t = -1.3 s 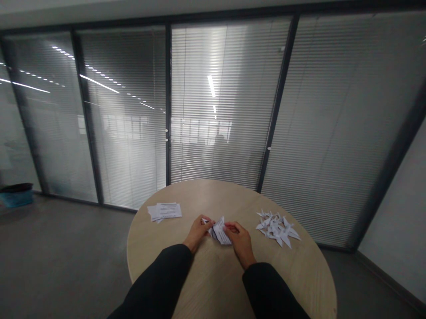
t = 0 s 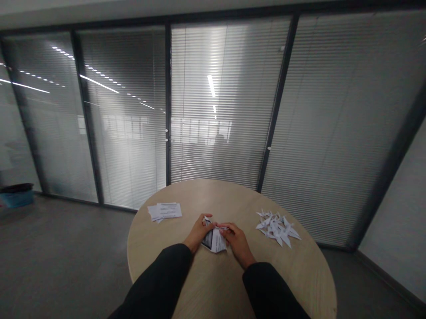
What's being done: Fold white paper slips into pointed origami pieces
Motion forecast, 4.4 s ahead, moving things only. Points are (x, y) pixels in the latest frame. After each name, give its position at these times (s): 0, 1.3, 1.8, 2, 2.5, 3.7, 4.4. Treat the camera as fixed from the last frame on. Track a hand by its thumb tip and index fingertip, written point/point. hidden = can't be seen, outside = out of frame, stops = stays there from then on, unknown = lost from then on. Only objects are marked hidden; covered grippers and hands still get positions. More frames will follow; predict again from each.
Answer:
folded white printed paper: (214, 238) (220, 224) (219, 222) (219, 222) (219, 222) (213, 224) (221, 221)
left hand: (217, 222)/(212, 217) (220, 226)/(217, 220) (217, 223)/(213, 216) (218, 223)/(214, 216) (219, 225)/(215, 214) (213, 216)/(214, 221) (210, 215)/(211, 213)
right hand: (221, 229)/(219, 227) (229, 223)/(228, 222) (221, 227)/(223, 219) (221, 227)/(223, 219) (223, 226)/(225, 219) (223, 227)/(219, 222) (230, 222)/(228, 227)

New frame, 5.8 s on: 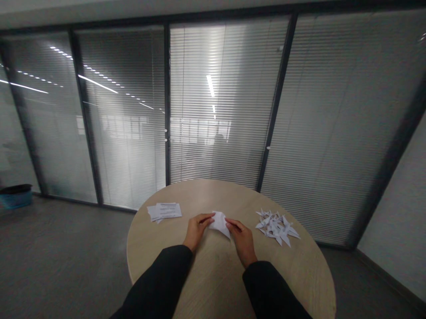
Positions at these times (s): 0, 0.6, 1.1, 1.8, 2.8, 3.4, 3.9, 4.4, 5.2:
folded white printed paper: (220, 223) (220, 224) (220, 225) (220, 227) (215, 235) (221, 224) (219, 222) (219, 221) (216, 221)

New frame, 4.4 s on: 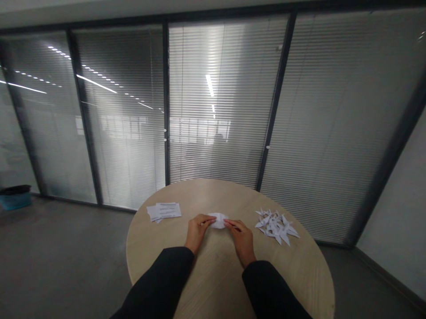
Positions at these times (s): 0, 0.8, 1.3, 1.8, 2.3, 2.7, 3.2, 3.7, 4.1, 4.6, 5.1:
folded white printed paper: (218, 221) (216, 221) (215, 225) (215, 229) (221, 224) (218, 221) (218, 221) (221, 226) (219, 226) (221, 230) (220, 230)
left hand: (214, 219)/(216, 219) (212, 217)/(212, 216) (213, 218)/(212, 218) (215, 221)/(216, 220) (216, 220)/(220, 219) (220, 228)/(218, 215) (217, 224)/(216, 211) (217, 221)/(215, 208) (218, 226)/(220, 219) stops
right hand: (226, 223)/(224, 221) (225, 223)/(224, 219) (221, 225)/(219, 224) (221, 227)/(217, 229) (226, 223)/(221, 226) (226, 223)/(223, 230) (226, 222)/(222, 217) (226, 224)/(224, 218) stops

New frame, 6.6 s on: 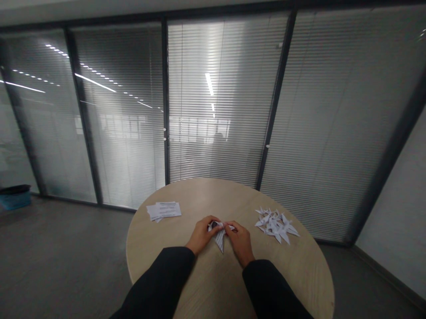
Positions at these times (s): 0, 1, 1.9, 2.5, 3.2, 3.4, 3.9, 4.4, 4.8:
folded white printed paper: (218, 234) (217, 231) (218, 243) (219, 250) (221, 252) (220, 252) (220, 254) (221, 254) (222, 249)
left hand: (221, 227)/(220, 223) (204, 208)/(217, 222) unknown
right hand: (223, 222)/(222, 226) (224, 223)/(223, 223) (220, 230)/(220, 230) (220, 230)/(220, 233) (219, 232)/(218, 235) (219, 232)/(218, 234) (219, 231)/(219, 234) (220, 230)/(218, 234) (222, 225)/(217, 229)

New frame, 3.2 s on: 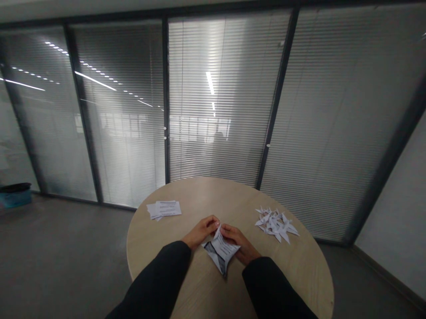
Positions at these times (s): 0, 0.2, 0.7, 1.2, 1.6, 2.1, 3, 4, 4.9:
folded white printed paper: (221, 251) (220, 250) (220, 253) (222, 252) (222, 247) (218, 230) (216, 218) (217, 213) (216, 212)
left hand: (220, 224)/(218, 228) (220, 224)/(218, 229) (220, 225)/(217, 229) (222, 225)/(221, 226) (218, 222)/(217, 225) (210, 212)/(210, 214) (209, 211)/(207, 211) (207, 212)/(206, 211) (205, 210)/(200, 202)
right hand: (219, 231)/(218, 233) (219, 231)/(218, 233) (219, 230)/(219, 233) (220, 229)/(218, 233) (222, 224)/(217, 228) (223, 224)/(220, 218) (224, 221)/(223, 212) (226, 220)/(227, 215) (229, 219)/(230, 214)

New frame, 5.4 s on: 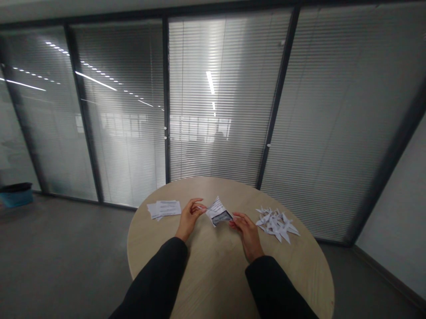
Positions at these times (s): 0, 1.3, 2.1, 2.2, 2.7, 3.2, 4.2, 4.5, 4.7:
folded white printed paper: (218, 213) (215, 212) (218, 216) (218, 217) (219, 217) (216, 227) (222, 220) (219, 216) (217, 215)
left hand: (206, 209)/(202, 201) (204, 207)/(201, 199) (212, 217)/(208, 201) (213, 218)/(208, 202) (213, 211)/(209, 202) (217, 226)/(215, 209) (216, 225)/(216, 210) (212, 218)/(213, 210) (211, 216)/(211, 209)
right hand: (234, 217)/(233, 214) (228, 220)/(226, 218) (226, 221)/(224, 219) (226, 221)/(224, 219) (226, 220)/(226, 216) (227, 221)/(224, 212) (234, 217)/(231, 213) (232, 217)/(229, 212) (229, 219)/(226, 213)

